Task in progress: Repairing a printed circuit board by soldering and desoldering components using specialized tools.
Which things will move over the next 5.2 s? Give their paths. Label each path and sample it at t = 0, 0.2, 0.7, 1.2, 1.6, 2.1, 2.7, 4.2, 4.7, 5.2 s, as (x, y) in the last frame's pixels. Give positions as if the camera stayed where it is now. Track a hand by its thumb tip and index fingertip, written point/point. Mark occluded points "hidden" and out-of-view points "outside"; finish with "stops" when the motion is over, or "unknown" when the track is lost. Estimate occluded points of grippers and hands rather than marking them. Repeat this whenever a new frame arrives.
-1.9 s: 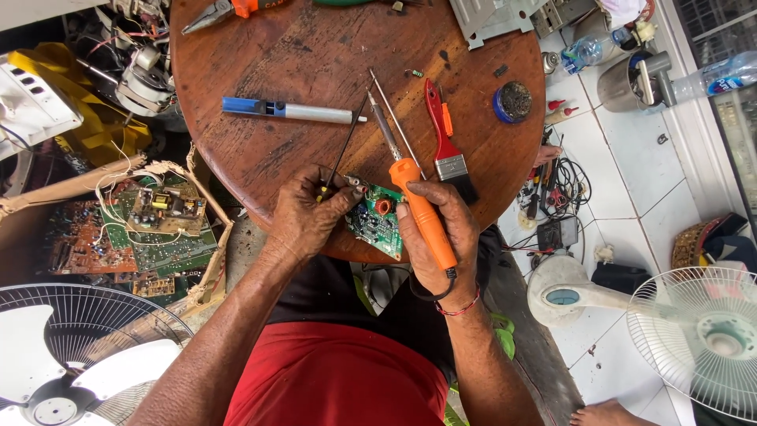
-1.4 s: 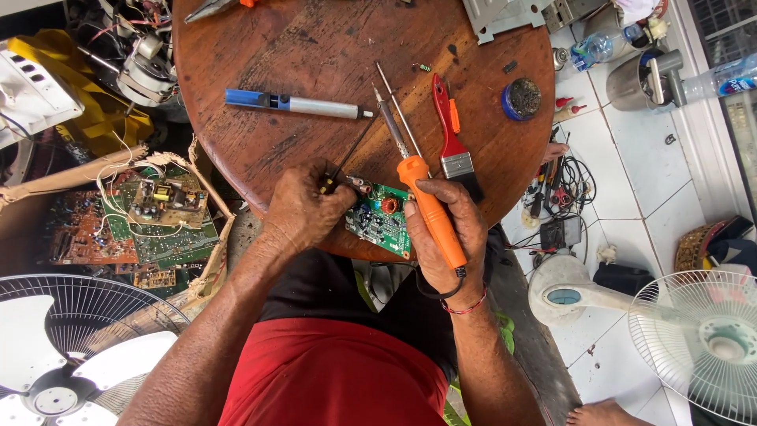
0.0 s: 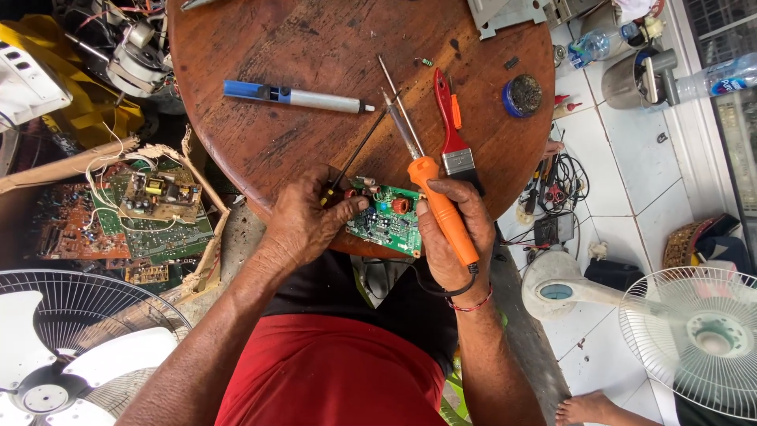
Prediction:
orange soldering iron: (431, 186) (449, 184) (481, 182) (475, 187) (474, 187) (497, 212) (492, 221) (384, 262) (392, 255) (385, 256)
green circuit board: (387, 219) (390, 215) (410, 209) (421, 209) (423, 209) (424, 229) (425, 233) (410, 216) (395, 214) (390, 212)
thin screwdriver with yellow-black handle: (351, 160) (317, 167) (302, 267) (317, 257) (332, 252) (339, 251) (343, 251) (359, 291) hidden hidden
small orange-red copper coil: hidden (357, 191) (389, 173) (403, 174) (406, 173) (396, 193) (393, 201) hidden hidden hidden
left hand: (370, 209)/(352, 185) (328, 216)/(319, 197) (289, 300)/(289, 276) (279, 308)/(279, 280) (302, 303)/(297, 268) (298, 304)/(294, 267) (279, 316)/(308, 260) (374, 307)/(375, 271) (352, 254)/(357, 288) (355, 247)/(343, 279)
right hand: (421, 204)/(435, 185) (440, 200)/(458, 179) (469, 202)/(491, 181) (472, 206)/(488, 183) (472, 208)/(487, 185) (480, 232)/(506, 217) (474, 243)/(498, 227) (380, 279)/(374, 268) (382, 287)/(391, 263) (377, 301)/(391, 265)

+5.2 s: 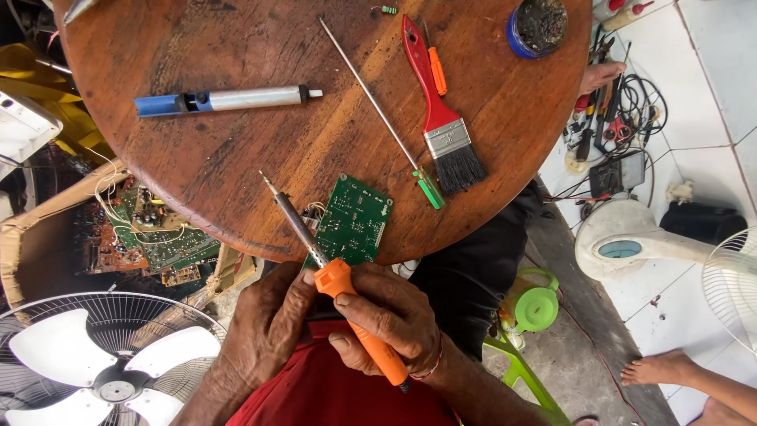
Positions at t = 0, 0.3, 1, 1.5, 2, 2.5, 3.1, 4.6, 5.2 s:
orange soldering iron: (341, 288) (411, 281) (419, 274) (419, 270) (436, 251) (429, 260) (425, 264) (451, 184) (420, 200)
green circuit board: (351, 225) (336, 237) (325, 243) (323, 245) (320, 245) (320, 245) (319, 245) (306, 249) (305, 250)
left hand: (313, 273)/(311, 304) (290, 272)/(294, 309) (280, 275)/(280, 311) (275, 275)/(264, 310) (273, 274)/(274, 307) (277, 276)/(274, 305) (278, 277)/(271, 311) (258, 263)/(242, 281) (259, 258)/(235, 286)
right hand: (336, 341)/(343, 302) (408, 322)/(417, 295) (430, 295)/(432, 274) (435, 292)/(432, 267) (455, 262)/(446, 245) (445, 278)/(440, 258) (440, 285)/(435, 261) (456, 208)/(436, 180) (419, 227)/(380, 201)

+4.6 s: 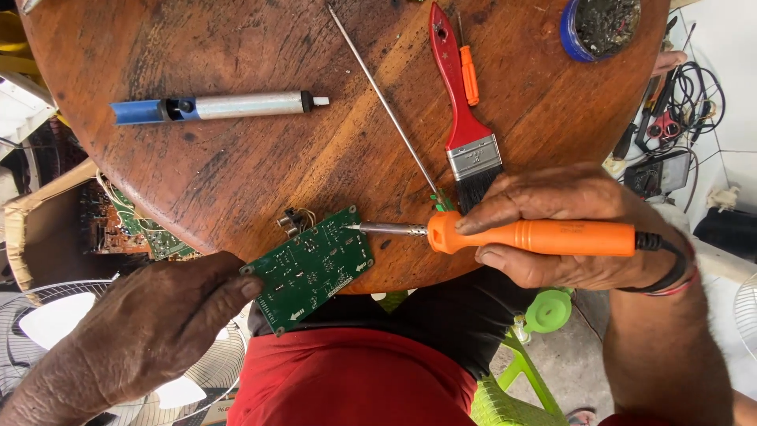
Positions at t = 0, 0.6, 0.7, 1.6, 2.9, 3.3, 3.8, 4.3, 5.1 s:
orange soldering iron: (479, 233) (441, 271) (440, 294) (403, 313) (381, 316) (380, 314) (382, 315) (381, 314) (376, 230)
green circuit board: (309, 270) (307, 272) (307, 272) (302, 250) (301, 249) (301, 248) (299, 249) (299, 249) (339, 216)
left hand: (254, 289)/(238, 303) (255, 284)/(230, 310) (256, 286)/(232, 309) (260, 302)/(252, 335) (256, 297)/(254, 330) (257, 296)/(258, 323) (254, 297)/(247, 334) (255, 297)/(255, 327) (310, 298)/(326, 256)
right hand: (483, 261)/(461, 228) (437, 304)/(391, 269) (516, 329)/(410, 281) (405, 343)/(414, 317) (377, 341)/(378, 321) (376, 338)/(378, 319) (376, 340)/(380, 322) (374, 343)/(379, 322) (334, 274)/(362, 248)

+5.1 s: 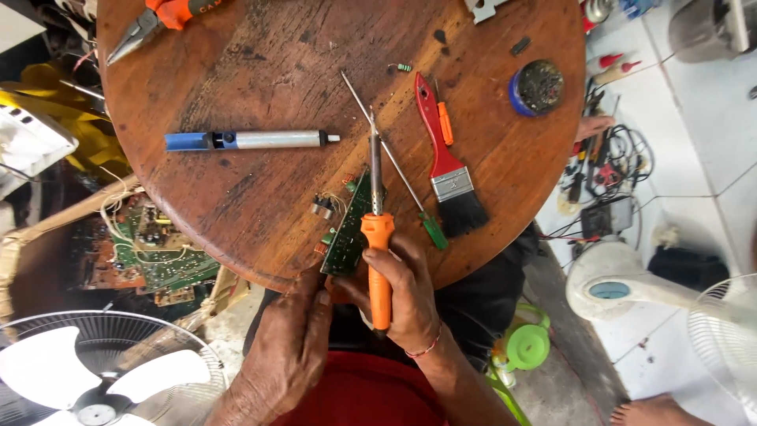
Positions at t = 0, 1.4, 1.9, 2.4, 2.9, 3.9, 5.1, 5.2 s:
orange soldering iron: (378, 240) (509, 206) (501, 226) (502, 237) (444, 313) (443, 352) (474, 362) (475, 362)
green circuit board: (349, 227) (434, 213) (420, 218) (420, 224) (373, 263) (301, 361) (323, 362) (325, 366)
thin screwdriver with yellow-black handle: hidden (350, 168) (331, 194) stops
small orange-red copper coil: (328, 239) (388, 228) (368, 228) (361, 232) (328, 233) hidden hidden hidden
left hand: (326, 293)/(338, 260) (332, 217)/(328, 173) (371, 245)/(359, 229) (372, 240)/(359, 228) (333, 246)/(325, 219) (314, 280)/(330, 254) (298, 245)/(313, 223) (299, 246)/(313, 224)
right hand: (340, 281)/(370, 251) (481, 214)/(510, 217) (470, 226)/(503, 237) (472, 235)/(504, 249) (425, 312)/(444, 329) (409, 380)/(443, 365) (432, 394)/(482, 383) (436, 395)/(485, 382)

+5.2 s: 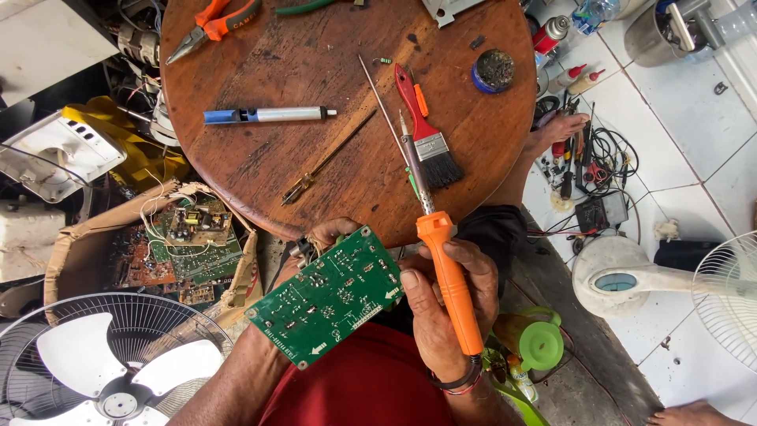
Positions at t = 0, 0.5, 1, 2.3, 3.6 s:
orange soldering iron: (439, 243) (436, 252) (438, 250) (441, 299) (437, 341)
green circuit board: (326, 296) (324, 286) (320, 284) (372, 261) (337, 275)
small orange-red copper coil: hidden hidden hidden (339, 236) (309, 217)
left hand: (305, 215)/(318, 201) (329, 242)/(349, 216) (331, 260)/(353, 225) (348, 246)/(338, 216) (313, 230)/(326, 211)
right hand: (412, 277)/(446, 254) (408, 287)/(442, 265) (410, 283)/(444, 263) (404, 320)/(445, 310) (436, 372)/(458, 343)

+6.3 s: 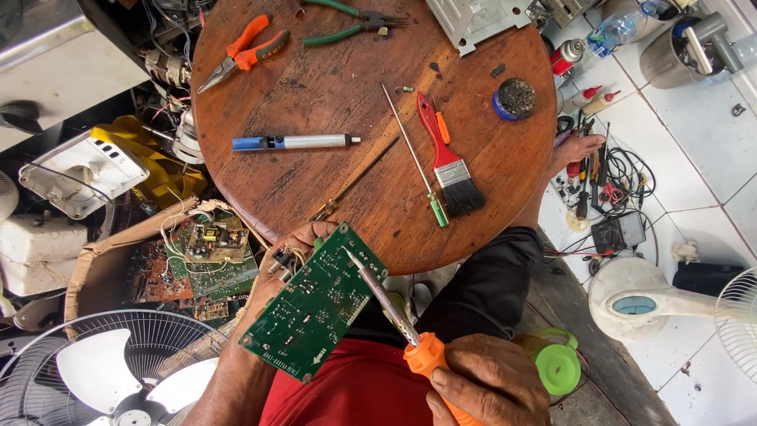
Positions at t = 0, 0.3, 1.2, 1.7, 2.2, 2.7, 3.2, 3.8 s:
orange soldering iron: hidden (433, 365) (433, 369) (440, 370) (430, 368) (431, 361) (420, 236) (429, 191)
green circuit board: (313, 303) (310, 302) (311, 303) (305, 304) (307, 311) (311, 304) (388, 190) (388, 174)
left hand: (315, 262)/(320, 257) (317, 264)/(311, 263) (314, 270)/(296, 270) (309, 263)/(305, 258) (310, 262)/(322, 237) (305, 254)/(324, 229) (360, 177)/(356, 167) (336, 180)/(331, 166)

